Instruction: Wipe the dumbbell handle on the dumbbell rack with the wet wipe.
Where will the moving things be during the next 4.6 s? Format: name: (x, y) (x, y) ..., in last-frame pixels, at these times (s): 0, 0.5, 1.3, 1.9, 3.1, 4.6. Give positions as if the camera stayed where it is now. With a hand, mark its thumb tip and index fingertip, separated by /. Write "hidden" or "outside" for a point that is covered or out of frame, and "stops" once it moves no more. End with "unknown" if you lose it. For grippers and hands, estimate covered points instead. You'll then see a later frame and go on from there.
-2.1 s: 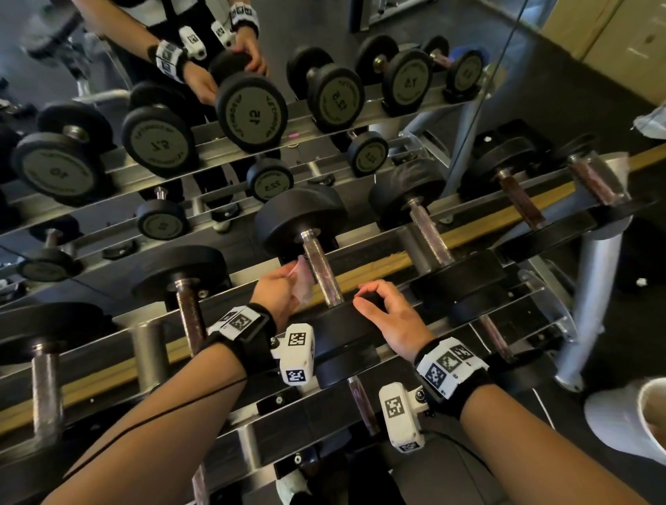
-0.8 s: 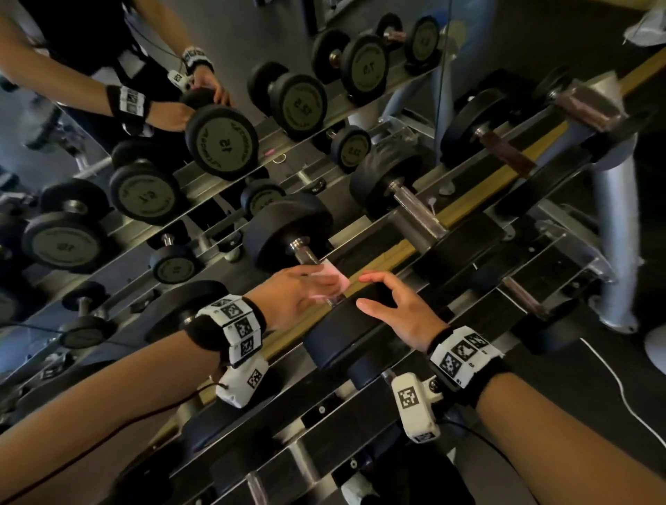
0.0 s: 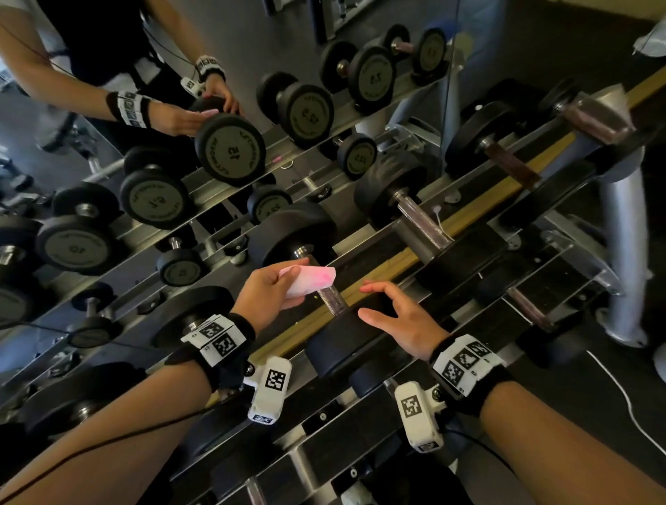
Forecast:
pink wet wipe: (311, 279) (322, 267) (321, 265) (331, 307) (297, 262) (319, 290)
left hand: (296, 269)/(309, 260) (318, 284)/(334, 269) (309, 273)/(327, 258) (320, 319)/(334, 324) (304, 268)/(314, 274) (301, 275)/(310, 256)
right hand: (360, 314)/(359, 292) (361, 315)/(359, 293) (360, 315)/(358, 293) (361, 314)/(358, 293) (362, 314)/(358, 295) (326, 297)/(331, 285)

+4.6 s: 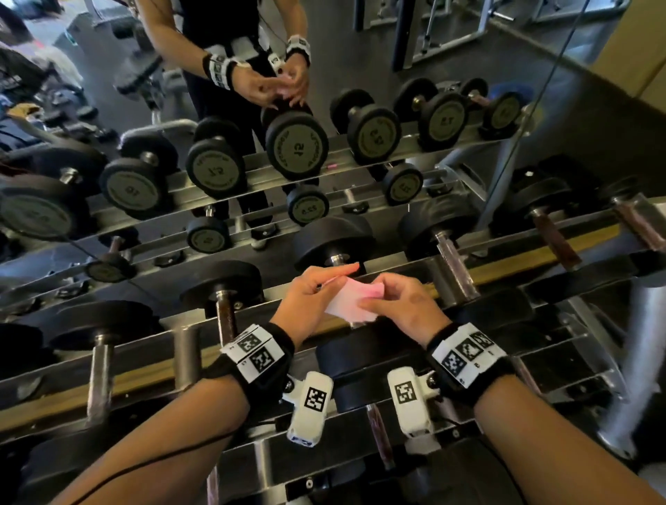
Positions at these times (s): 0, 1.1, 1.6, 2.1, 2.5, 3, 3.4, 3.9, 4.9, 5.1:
pink wet wipe: (354, 300) (371, 300) (368, 295) (360, 278) (377, 300) (364, 311) (386, 303) (451, 270) (470, 245) (465, 247)
left hand: (342, 281)/(356, 267) (359, 334)/(355, 326) (360, 331)/(357, 328) (360, 333)/(358, 329) (358, 332)/(358, 330) (358, 330)/(358, 332) (355, 331)/(357, 332) (369, 313)/(373, 313) (493, 299)/(471, 301) (484, 303)/(471, 304)
right hand: (358, 308)/(366, 299) (366, 303)/(351, 301) (359, 294)/(345, 289) (360, 280)/(343, 270) (370, 300)/(354, 294) (363, 319)/(353, 321) (395, 294)/(379, 301) (459, 255)/(439, 260) (471, 239)/(458, 239) (462, 244)/(449, 242)

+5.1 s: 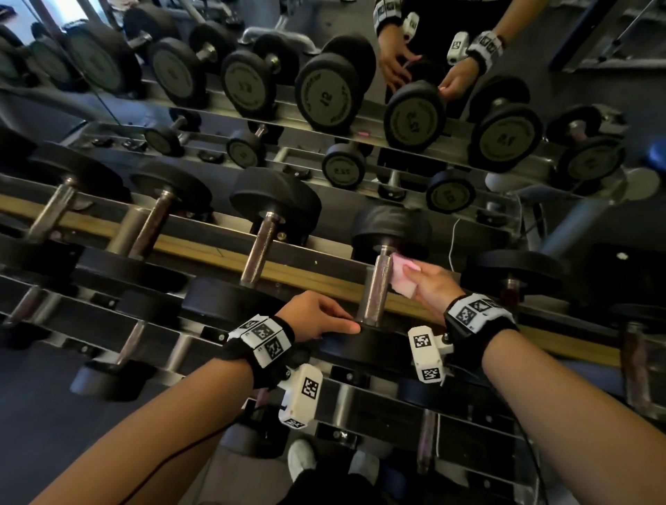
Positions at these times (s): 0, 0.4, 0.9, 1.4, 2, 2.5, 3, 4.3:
pink wet wipe: (404, 275) (398, 308) (389, 307) (387, 315) (387, 278) (380, 264) (385, 319) (368, 296)
left hand: (357, 332)/(353, 327) (357, 331)/(353, 325) (356, 332)/(354, 323) (358, 331)/(355, 322) (355, 329)/(351, 320) (351, 329)/(345, 319) (351, 329)/(345, 314) (351, 327)/(339, 314)
right hand: (401, 270)/(392, 261) (390, 306)/(377, 297) (379, 318)/(370, 306) (380, 317)/(369, 316) (397, 300)/(371, 279) (395, 278)/(371, 257) (375, 325)/(371, 330) (393, 324)/(361, 323)

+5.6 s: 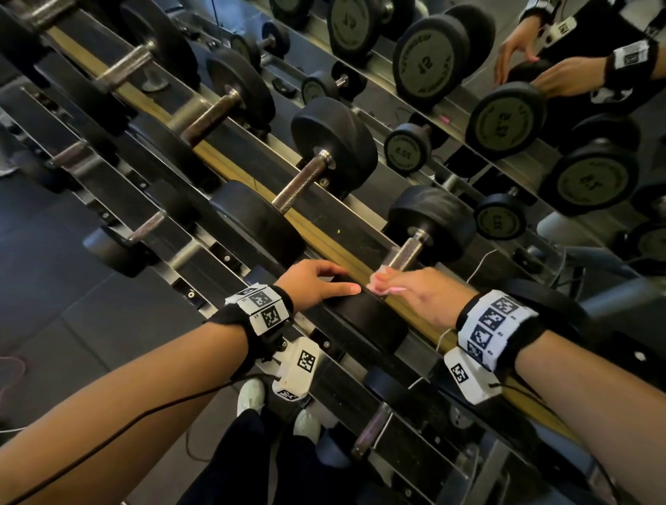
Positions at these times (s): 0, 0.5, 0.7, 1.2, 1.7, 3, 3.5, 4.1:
pink wet wipe: (383, 282) (384, 282) (397, 255) (444, 293) (416, 273) (412, 272) (411, 277) (403, 278)
left hand: (357, 288)/(350, 274) (360, 288)/(353, 272) (361, 288)/(359, 262) (376, 301)/(375, 270) (372, 302)/(368, 282) (377, 301)/(370, 286) (378, 301)/(372, 287) (372, 299)/(370, 284)
right hand: (395, 294)/(370, 286) (383, 287)/(373, 293) (404, 270)/(386, 262) (452, 283)/(430, 275) (418, 270)/(416, 248) (409, 278)/(417, 249) (409, 282)/(411, 255) (407, 286)/(405, 262)

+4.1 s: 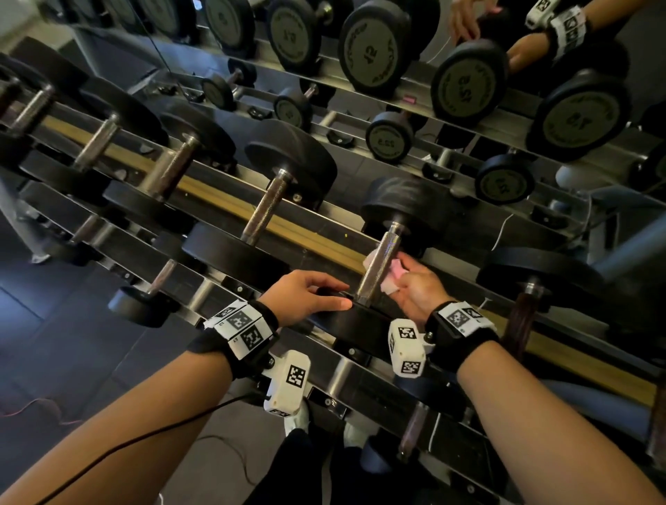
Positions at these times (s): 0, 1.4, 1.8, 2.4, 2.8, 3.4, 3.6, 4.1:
pink wet wipe: (390, 274) (398, 289) (394, 299) (390, 306) (392, 283) (387, 293) (405, 281) (383, 304)
right hand: (395, 282)/(390, 256) (407, 305)/(389, 281) (409, 312)/(387, 282) (385, 294)/(371, 284) (386, 283)/(373, 262) (384, 286)/(374, 279) (404, 284)/(389, 268) (368, 292)/(360, 290)

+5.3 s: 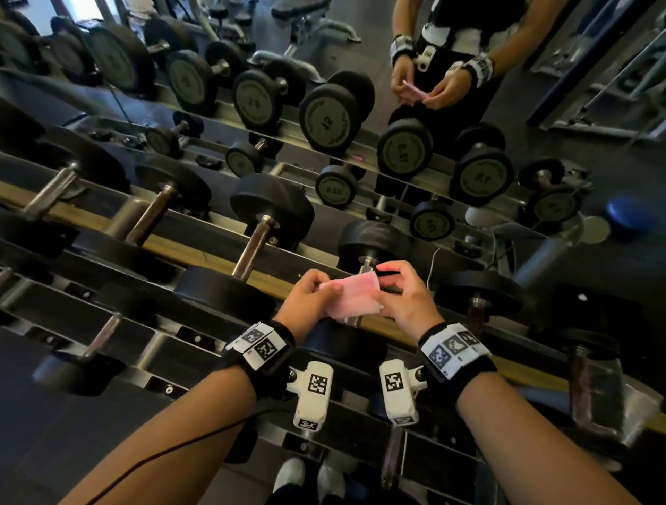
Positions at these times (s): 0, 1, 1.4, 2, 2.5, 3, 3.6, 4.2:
pink wet wipe: (353, 296) (349, 288) (337, 290) (336, 296) (336, 293) (337, 292) (343, 276) (339, 306)
left hand: (337, 292)/(330, 291) (349, 287)/(357, 275) (329, 291)/(346, 279) (330, 299)/(348, 283) (323, 299)/(344, 278) (324, 299)/(344, 275) (333, 286)/(353, 263) (341, 306)/(362, 300)
right hand: (370, 294)/(375, 272) (366, 353)/(365, 329) stops

